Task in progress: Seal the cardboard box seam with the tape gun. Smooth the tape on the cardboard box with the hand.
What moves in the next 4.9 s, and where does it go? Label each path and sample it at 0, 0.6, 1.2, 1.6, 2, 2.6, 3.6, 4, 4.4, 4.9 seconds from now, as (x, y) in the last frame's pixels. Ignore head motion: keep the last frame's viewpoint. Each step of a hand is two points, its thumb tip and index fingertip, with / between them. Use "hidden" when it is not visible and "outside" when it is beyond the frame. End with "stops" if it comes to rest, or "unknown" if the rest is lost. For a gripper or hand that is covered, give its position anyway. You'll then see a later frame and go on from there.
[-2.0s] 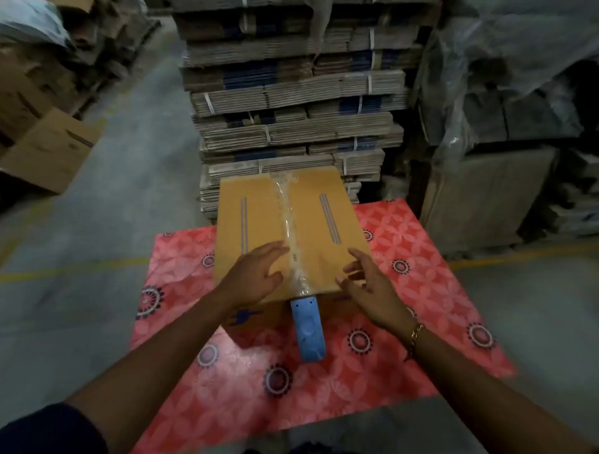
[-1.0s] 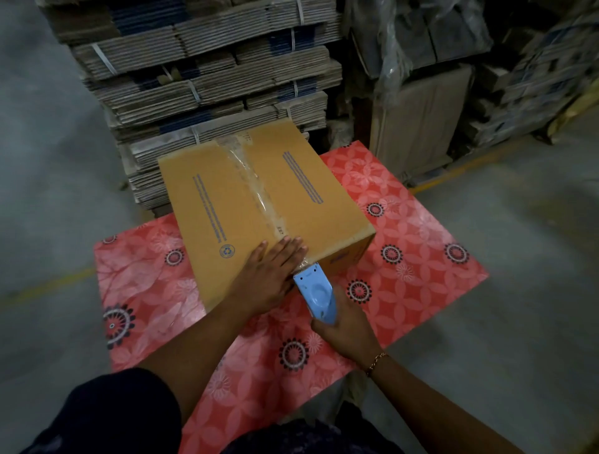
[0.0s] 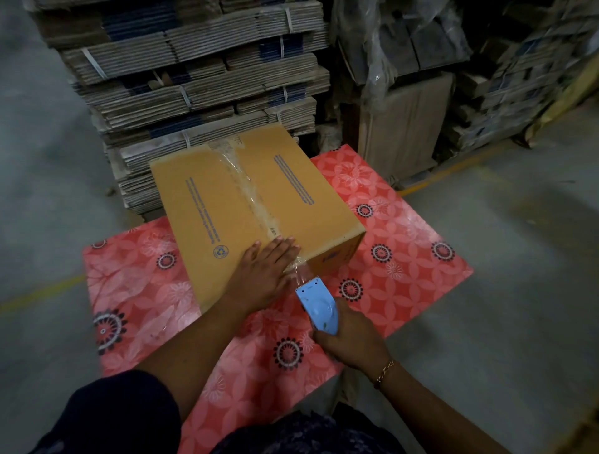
brown cardboard box: (256, 212) (254, 209) (257, 209) (257, 208) (258, 208) (259, 207) (260, 210) (264, 207) stops
blue tape gun with tape roll: (318, 305) (322, 354) (304, 334) (310, 334) stops
left hand: (293, 273)/(295, 245) (291, 273)/(294, 245) (292, 271)/(294, 243) (290, 272)/(294, 243) (291, 271)/(293, 243) (299, 265)/(294, 247) (295, 270)/(281, 243) stops
right hand: (312, 332)/(327, 306) (329, 381)/(329, 336) (320, 357)/(299, 331) (309, 266)/(307, 274) (304, 274)/(305, 277) (305, 274)/(303, 276) (300, 267)/(294, 236) (306, 263)/(292, 237) (300, 261)/(287, 234) (306, 261)/(290, 238)

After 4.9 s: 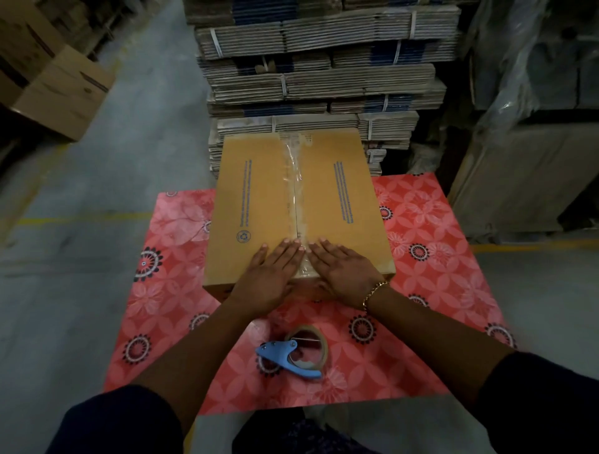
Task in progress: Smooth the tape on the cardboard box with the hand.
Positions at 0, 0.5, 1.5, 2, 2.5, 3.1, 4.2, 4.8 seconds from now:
brown cardboard box: (297, 212) (296, 212) (296, 212) (296, 211) (295, 212) (296, 214) (200, 206) (197, 217)
left hand: (293, 282)/(300, 247) (300, 278)/(298, 248) (297, 281)/(299, 261) (295, 285)/(289, 256) (295, 278)/(289, 254) (269, 291)/(267, 256) (113, 249)/(116, 246) (118, 252)/(114, 251)
right hand: (317, 280)/(311, 250) (311, 275)/(310, 249) (310, 279)/(308, 262) (313, 284)/(308, 256) (317, 282)/(306, 255) (338, 273)/(334, 245) (259, 237)/(266, 228) (251, 241)/(263, 235)

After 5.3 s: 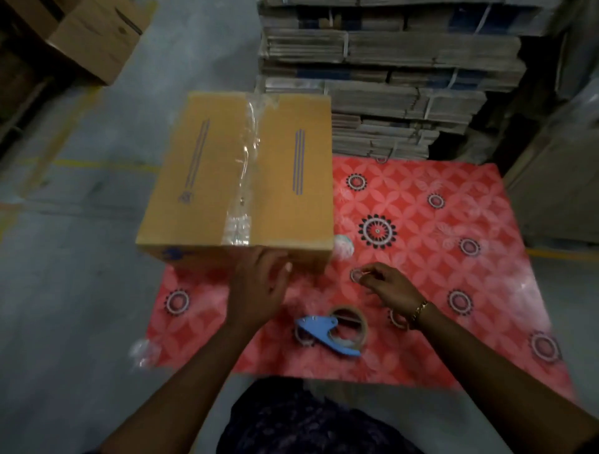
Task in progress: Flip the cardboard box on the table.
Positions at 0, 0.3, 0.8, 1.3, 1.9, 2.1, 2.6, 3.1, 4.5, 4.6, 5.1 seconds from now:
blue tape gun with tape roll: (334, 332) (337, 330) (348, 309) (413, 282) (385, 230) (365, 223) (330, 205) (311, 192) (305, 208) stops
left hand: (286, 267)/(285, 258) (319, 320)/(312, 311) (274, 311)/(280, 312) (419, 275)/(449, 281) (383, 218)/(412, 234) (359, 212)/(383, 228) (325, 196)/(349, 216) (312, 185)/(324, 198) (296, 264)/(300, 257) (295, 260)/(298, 258) (297, 265)/(297, 264)
right hand: (359, 279)/(358, 275) (354, 337)/(374, 333) (374, 304)/(380, 299) (449, 246)/(449, 210) (422, 301)/(401, 319) (398, 301)/(395, 315) (352, 295)/(352, 308) (313, 267)/(309, 279) (307, 272)/(303, 277) (306, 263)/(304, 274) (332, 275)/(334, 257)

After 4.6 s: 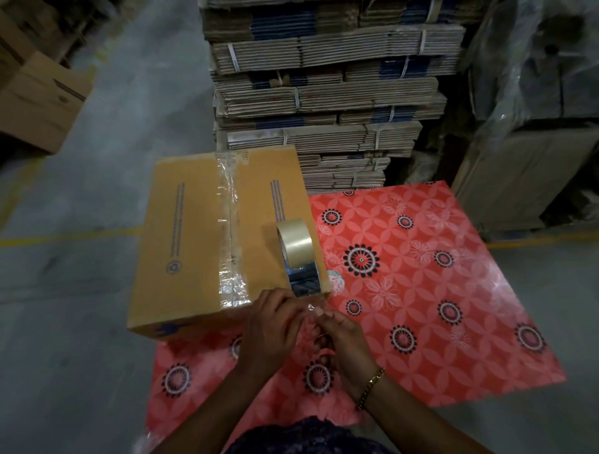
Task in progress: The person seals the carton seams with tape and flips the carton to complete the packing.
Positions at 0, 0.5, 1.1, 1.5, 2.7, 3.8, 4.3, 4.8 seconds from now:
blue tape gun with tape roll: (299, 256) (299, 256) (299, 256) (299, 256) (299, 256) (299, 256) (299, 259) (341, 255)
left hand: (300, 311)/(303, 308) (303, 315)/(303, 314) (306, 315)/(302, 314) (304, 310)/(303, 315) (308, 305)/(287, 307) (294, 310)/(286, 316) (292, 262)/(292, 247) (333, 259)/(351, 253)
right hand: (312, 312)/(312, 324) (338, 318)/(336, 300) (326, 307)/(325, 307) (326, 306)/(328, 308) (309, 296)/(308, 311) (318, 307)/(320, 323) (314, 277)/(307, 252) (334, 277)/(346, 250)

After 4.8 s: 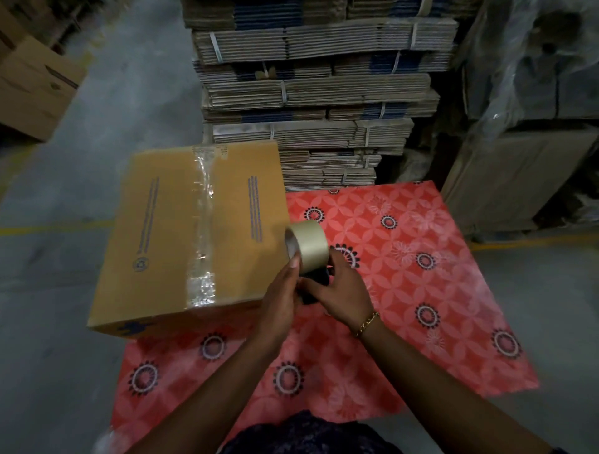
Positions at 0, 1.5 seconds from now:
blue tape gun with tape roll: (309, 257) (426, 244)
left hand: (298, 262)/(318, 256) (393, 273)/(390, 285)
right hand: (300, 280)/(315, 252) (423, 250)/(422, 257)

